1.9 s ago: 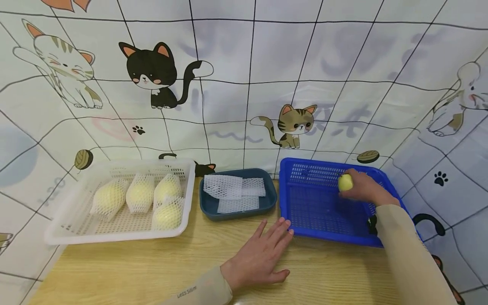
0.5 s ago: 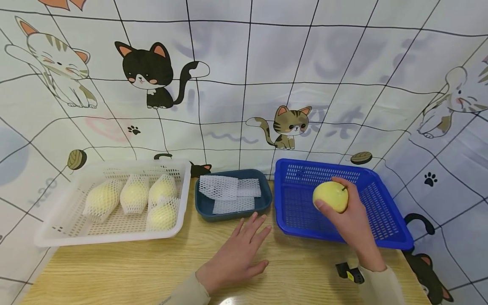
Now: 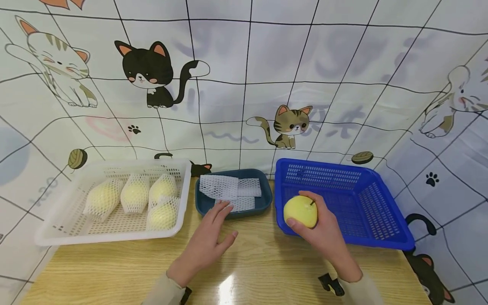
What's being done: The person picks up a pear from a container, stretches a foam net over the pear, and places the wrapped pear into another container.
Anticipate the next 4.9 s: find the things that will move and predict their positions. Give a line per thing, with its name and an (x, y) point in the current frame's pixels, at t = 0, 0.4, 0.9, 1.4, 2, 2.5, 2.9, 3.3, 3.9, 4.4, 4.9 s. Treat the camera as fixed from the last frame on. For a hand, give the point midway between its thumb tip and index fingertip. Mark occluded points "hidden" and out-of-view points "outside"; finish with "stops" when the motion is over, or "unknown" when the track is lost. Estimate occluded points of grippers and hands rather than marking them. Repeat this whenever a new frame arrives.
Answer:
yellow pear: (300, 213) (270, 230) (247, 244) (239, 247) stops
left hand: (238, 219) (227, 215) (220, 218) (218, 218) (220, 216) (231, 208) (234, 194) (233, 193) (225, 202) (223, 195) (226, 188)
right hand: (297, 207) (265, 227) (243, 242) (235, 248) (237, 244) (249, 231) (267, 222) stops

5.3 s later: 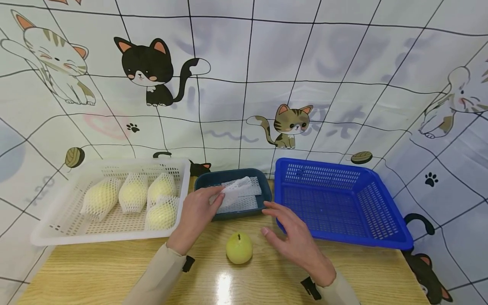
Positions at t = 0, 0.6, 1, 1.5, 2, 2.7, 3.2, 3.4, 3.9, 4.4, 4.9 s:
white foam net sleeve: (233, 191) (232, 213) (232, 224) (233, 226) (232, 233) (244, 246) (250, 247) (249, 247) (244, 232) (247, 239) (242, 244)
left hand: (227, 192) (229, 210) (229, 219) (230, 222) (229, 213) (244, 217) (239, 228) (237, 226) (233, 221) (232, 228) (231, 229)
right hand: (265, 221) (259, 206) (245, 208) (245, 217) (250, 217) (251, 220) (260, 217) (265, 219) (265, 217) unknown

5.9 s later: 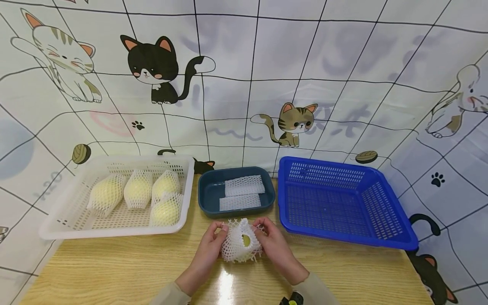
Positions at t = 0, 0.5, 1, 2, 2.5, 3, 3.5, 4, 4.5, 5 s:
left hand: (231, 228) (230, 231) (231, 230) (230, 230) (231, 229) (230, 232) (232, 238) (231, 238) (235, 239) (245, 242)
right hand: (255, 227) (256, 229) (258, 233) (257, 231) (257, 229) (259, 233) (256, 235) (258, 240) (256, 238) (248, 244)

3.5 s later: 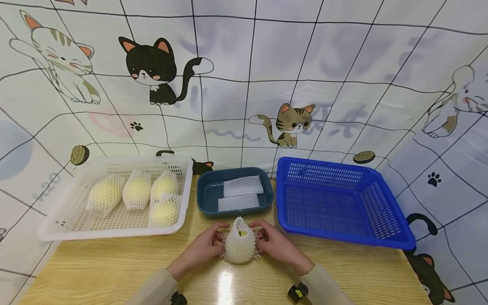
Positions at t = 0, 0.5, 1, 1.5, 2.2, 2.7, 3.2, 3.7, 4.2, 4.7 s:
yellow pear: (240, 247) (241, 246) (241, 246) (242, 245) (241, 241) (242, 236) (241, 235) (231, 233) (205, 220) (165, 200)
white foam net sleeve: (240, 242) (241, 245) (241, 244) (242, 243) (241, 241) (242, 236) (241, 235) (231, 235) (206, 222) (165, 200)
left hand: (231, 238) (229, 239) (234, 239) (244, 242) (244, 237) (242, 231) (240, 228) (234, 226) (210, 215) (169, 197)
right hand: (255, 236) (256, 240) (254, 238) (246, 244) (248, 239) (250, 239) (250, 241) (251, 237) (247, 232) (215, 234)

